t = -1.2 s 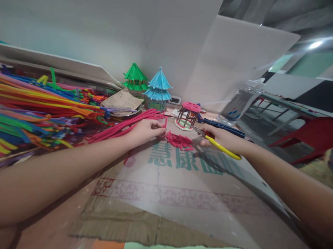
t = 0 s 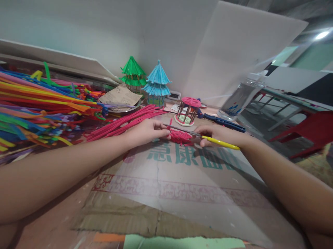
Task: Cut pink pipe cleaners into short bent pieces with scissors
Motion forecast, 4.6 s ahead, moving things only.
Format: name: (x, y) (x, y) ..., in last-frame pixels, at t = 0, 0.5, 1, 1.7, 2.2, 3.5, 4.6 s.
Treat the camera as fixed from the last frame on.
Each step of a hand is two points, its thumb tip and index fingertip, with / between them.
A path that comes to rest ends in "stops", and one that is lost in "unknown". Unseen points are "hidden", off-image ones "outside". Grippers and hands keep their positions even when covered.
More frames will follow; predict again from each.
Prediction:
scissors with yellow and red handles: (199, 136) (198, 136) (199, 137) (198, 137) (198, 138) (188, 159) (190, 160)
left hand: (171, 133)/(170, 135) (171, 133)/(170, 135) (171, 133)/(171, 136) (171, 132)/(171, 136) (172, 132)/(170, 135) (153, 107)/(153, 108) (173, 125)/(172, 121)
right hand: (198, 145)/(194, 140) (198, 146)/(194, 140) (199, 146)/(195, 140) (197, 147)/(194, 140) (195, 148)/(197, 142) (201, 167)/(187, 156) (194, 151)/(189, 147)

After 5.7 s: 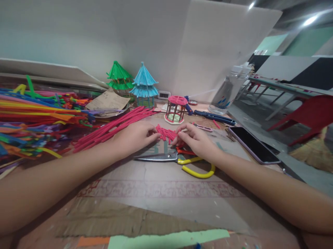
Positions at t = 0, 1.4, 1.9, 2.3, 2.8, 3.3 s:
left hand: (160, 135)/(157, 137) (166, 133)/(167, 140) (165, 131)/(164, 140) (166, 135)/(166, 140) (163, 132)/(161, 139) (157, 130)/(154, 133)
right hand: (176, 133)/(177, 134) (164, 129)/(168, 130) (162, 132)/(167, 133) (163, 131)/(167, 133) (171, 126)/(174, 127) (234, 183)/(222, 181)

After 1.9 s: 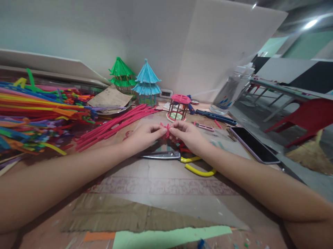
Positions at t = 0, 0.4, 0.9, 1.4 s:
left hand: (169, 129)/(167, 138) (169, 133)/(169, 138) (167, 130)/(164, 137) (160, 128)/(156, 131)
right hand: (166, 130)/(170, 131) (167, 129)/(170, 131) (175, 124)/(178, 125) (243, 181)/(230, 178)

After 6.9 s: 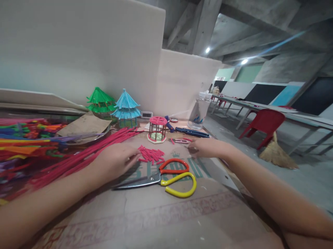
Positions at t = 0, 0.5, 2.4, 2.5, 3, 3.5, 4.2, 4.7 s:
left hand: (138, 156)/(137, 157) (140, 162)/(138, 164) (141, 163)/(142, 163) (141, 163)/(142, 163) (141, 163)/(143, 164) (146, 159)/(147, 156) (146, 155)/(145, 167) (148, 158)/(145, 172)
right hand: (195, 157)/(193, 155) (187, 158)/(179, 145) unknown

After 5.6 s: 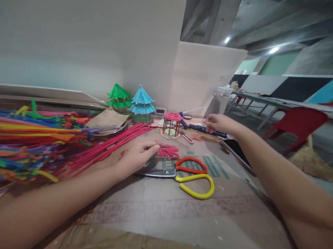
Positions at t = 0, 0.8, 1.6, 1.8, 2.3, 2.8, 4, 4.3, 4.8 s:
left hand: (161, 147)/(158, 157) (163, 153)/(162, 161) (163, 151)/(164, 152) (162, 151)/(163, 153) (162, 148)/(160, 154) (161, 148)/(162, 153) (162, 149)/(163, 151) stops

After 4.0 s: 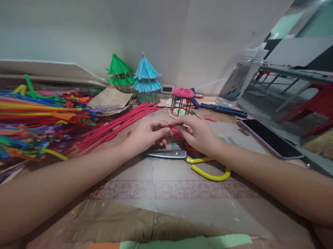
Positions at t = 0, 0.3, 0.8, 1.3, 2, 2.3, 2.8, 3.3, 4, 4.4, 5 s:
right hand: (179, 127)/(171, 127) (178, 126)/(172, 128) (179, 126)/(172, 128) (179, 127)/(171, 129) (179, 127)/(170, 128) (178, 128)/(170, 130) (179, 129)/(175, 127) (181, 126)/(177, 128) (183, 128)/(181, 129) stops

